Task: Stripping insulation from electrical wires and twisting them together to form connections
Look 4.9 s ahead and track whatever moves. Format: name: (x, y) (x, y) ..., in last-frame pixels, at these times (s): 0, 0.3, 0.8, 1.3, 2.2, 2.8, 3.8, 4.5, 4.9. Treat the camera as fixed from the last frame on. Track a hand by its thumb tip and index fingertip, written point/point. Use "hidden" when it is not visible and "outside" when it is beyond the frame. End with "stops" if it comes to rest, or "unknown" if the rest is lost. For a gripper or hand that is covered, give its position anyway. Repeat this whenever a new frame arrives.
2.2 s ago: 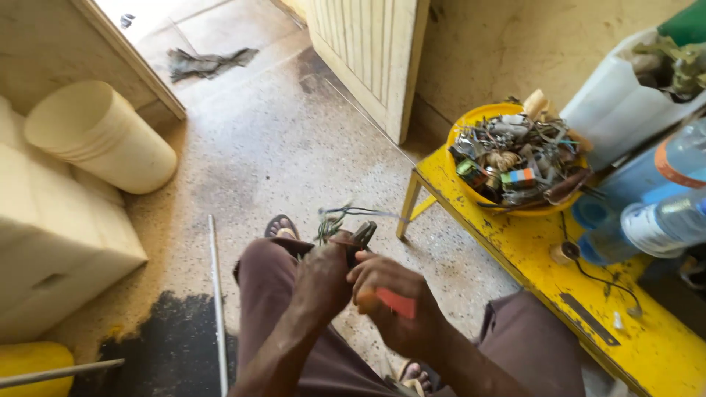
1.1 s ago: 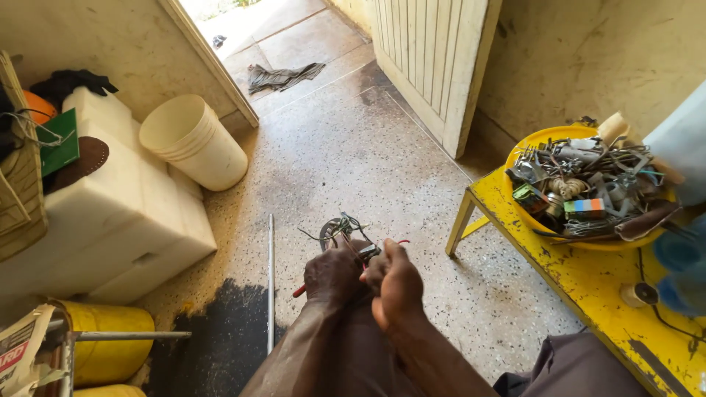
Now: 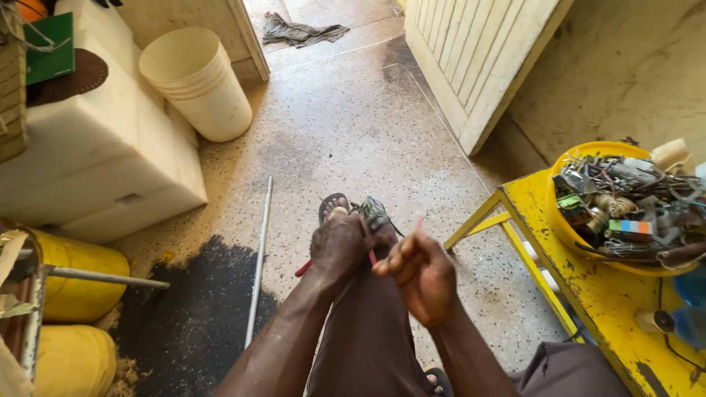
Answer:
red-handled pliers: (355, 237) (364, 229) (370, 245) (379, 247) (379, 248) (367, 240) (381, 259) (394, 249) (395, 250)
bundle of multicolored electrical wires: (373, 218) (382, 217) (385, 216) (390, 218) (389, 220) (394, 220) (398, 224) (405, 226) (406, 226)
left hand: (389, 234)/(370, 233) (389, 236)/(369, 233) (386, 251)/(376, 245) (400, 251)/(387, 248) (398, 252)/(382, 256) (385, 252)/(370, 240) (383, 269)/(377, 265) (401, 254)/(401, 250) (404, 255)/(401, 250)
right hand: (420, 233)/(405, 254) (450, 233)/(446, 258) (471, 224)/(469, 243) (467, 236)/(469, 254) (453, 241)/(452, 261) (441, 238)/(438, 260) (454, 223)/(455, 246) (465, 238)/(466, 260) (463, 242)/(463, 263)

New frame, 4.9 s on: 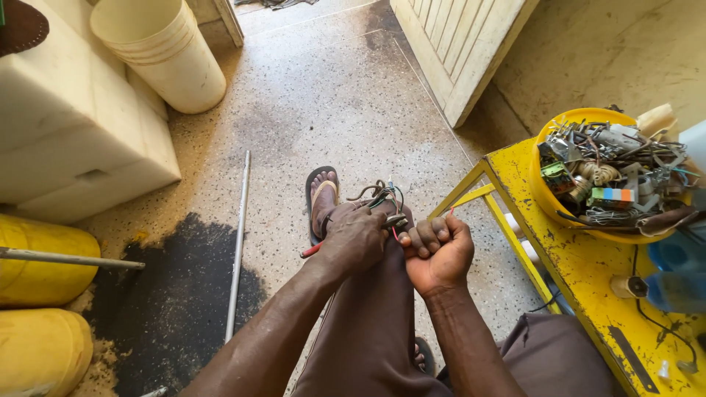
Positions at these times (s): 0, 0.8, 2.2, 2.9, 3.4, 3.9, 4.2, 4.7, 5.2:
red-handled pliers: (375, 226) (380, 226) (373, 227) (374, 227) (419, 307) (468, 307) (462, 297) (463, 285) (440, 292)
bundle of multicolored electrical wires: (386, 201) (390, 204) (403, 199) (401, 206) (467, 276) (475, 266) (477, 267) (477, 257) (462, 250)
left hand: (384, 231)/(382, 226) (371, 220)/(383, 220) (379, 222)/(374, 226) (368, 219)/(366, 230) (465, 291)/(421, 302) (488, 277)/(486, 268) (475, 269)/(474, 266) (471, 255)/(472, 250) (464, 246)/(466, 253)
right hand: (444, 217)/(445, 238) (445, 224)/(445, 245) (409, 252)/(423, 279) (417, 253)/(424, 277) (582, 218)/(587, 242) (601, 233)/(605, 257) (549, 245)/(536, 241) (506, 256)/(506, 247) (491, 252)/(495, 244)

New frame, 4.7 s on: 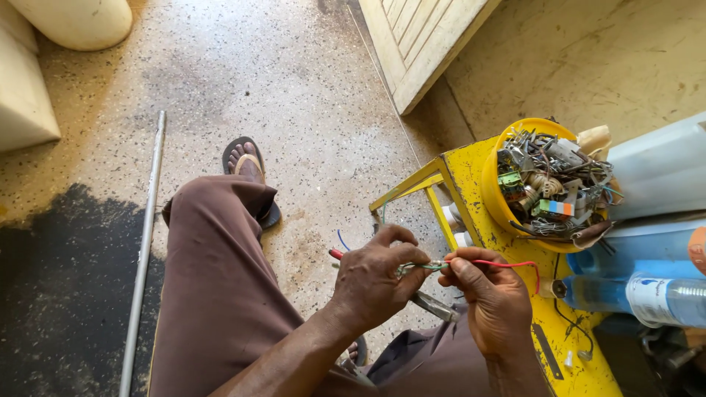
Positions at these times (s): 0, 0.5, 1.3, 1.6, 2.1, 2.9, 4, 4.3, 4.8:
red-handled pliers: (417, 298) (391, 304) (390, 306) (394, 305) (392, 319) (468, 295) (447, 264) (438, 265) (454, 271)
bundle of multicolored electrical wires: (430, 266) (415, 257) (412, 255) (411, 251) (395, 239) (396, 237) (403, 263) (414, 251) (411, 271)
left hand: (427, 266)/(428, 260) (420, 255)/(421, 261) (418, 259)/(421, 260) (423, 260)/(428, 248) (417, 245)/(417, 241) (419, 248)/(411, 240) (422, 258)/(423, 265) (424, 263)/(425, 265) (413, 279)/(426, 272)
right hand: (457, 264)/(457, 255) (444, 261)/(449, 252) (438, 269)/(441, 261) (444, 263)/(452, 253) (414, 281)/(410, 277) (457, 336)/(440, 287) (419, 272)/(422, 273) (414, 273)/(425, 295) (425, 277)/(426, 279)

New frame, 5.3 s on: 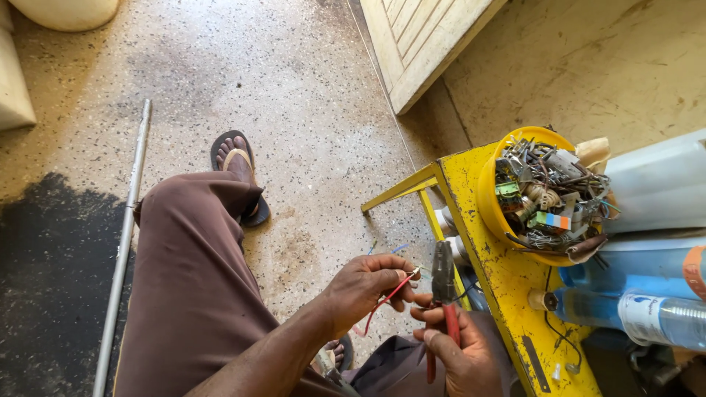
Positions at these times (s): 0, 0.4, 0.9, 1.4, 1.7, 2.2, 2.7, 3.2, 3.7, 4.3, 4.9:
red-handled pliers: (445, 300) (431, 305) (428, 305) (426, 307) (424, 307) (420, 308) (418, 307) (422, 305) (421, 302) stops
bundle of multicolored electrical wires: (397, 287) (397, 289) (396, 294) (360, 253) (353, 249) (345, 249) (344, 246) (350, 259) (382, 290) (384, 295) (353, 263)
left hand: (405, 276)/(417, 277) (402, 273)/(412, 279) (411, 274)/(414, 283) (405, 272)/(404, 280) (397, 277)/(398, 282) (390, 278)/(396, 283) (387, 277)/(395, 282) (404, 287)/(400, 279) (400, 276)/(397, 284) stops
right hand: (425, 333)/(422, 319) (426, 348)/(416, 316) (426, 356)/(419, 333) (426, 350)/(416, 328) (428, 351)/(413, 330) (423, 350)/(411, 332) (421, 349)/(411, 328) (421, 347)/(411, 328) (422, 346)/(416, 302) (419, 343)/(414, 300) (416, 350)/(397, 308)

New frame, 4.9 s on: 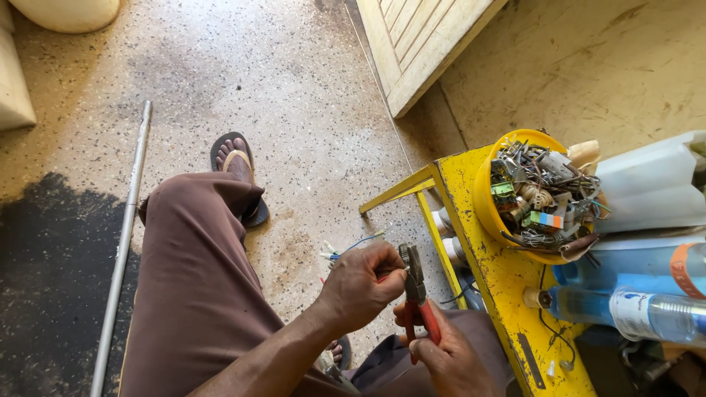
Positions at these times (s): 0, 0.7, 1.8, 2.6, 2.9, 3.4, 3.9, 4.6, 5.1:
red-handled pliers: (417, 298) (417, 301) (419, 299) (416, 298) (415, 301) (414, 301) (415, 303) (412, 308) (414, 311)
bundle of multicolored electrical wires: (355, 260) (392, 291) (391, 294) (389, 296) (391, 296) (391, 296) (391, 300) (392, 295) (387, 306)
right hand: (416, 346)/(396, 305) (415, 346)/(395, 312) (413, 342)/(398, 305) (413, 346)/(396, 310) (415, 346)/(395, 312) (414, 349)/(393, 319) (418, 341)/(395, 313) (409, 339)/(398, 327) (409, 355)/(393, 326)

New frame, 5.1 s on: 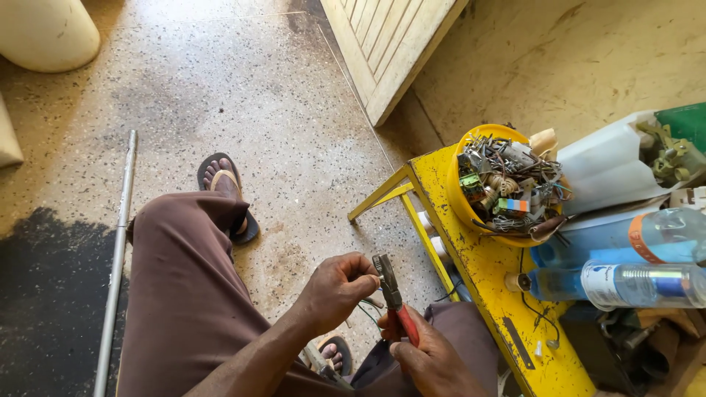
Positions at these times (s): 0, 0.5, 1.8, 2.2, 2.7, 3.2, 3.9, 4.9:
red-handled pliers: (394, 302) (390, 300) (432, 311) (501, 288) (505, 277) (517, 292) stops
bundle of multicolored electrical wires: (368, 300) (367, 301) (378, 302) (372, 303) (377, 310) (370, 313) (374, 322) (376, 329)
left hand: (376, 280)/(374, 286) (372, 278)/(369, 287) (371, 285)/(378, 289) (372, 288)/(379, 278) (383, 292)/(382, 283) (379, 296)/(383, 293) (385, 304)/(386, 300) (392, 307)/(393, 310)
right hand: (394, 345)/(379, 321) (392, 345)/(379, 327) (418, 329)/(414, 306) (485, 308)/(507, 292) (487, 295)/(507, 294) (385, 316)/(378, 306) (383, 315)/(382, 316) (403, 309)/(393, 317)

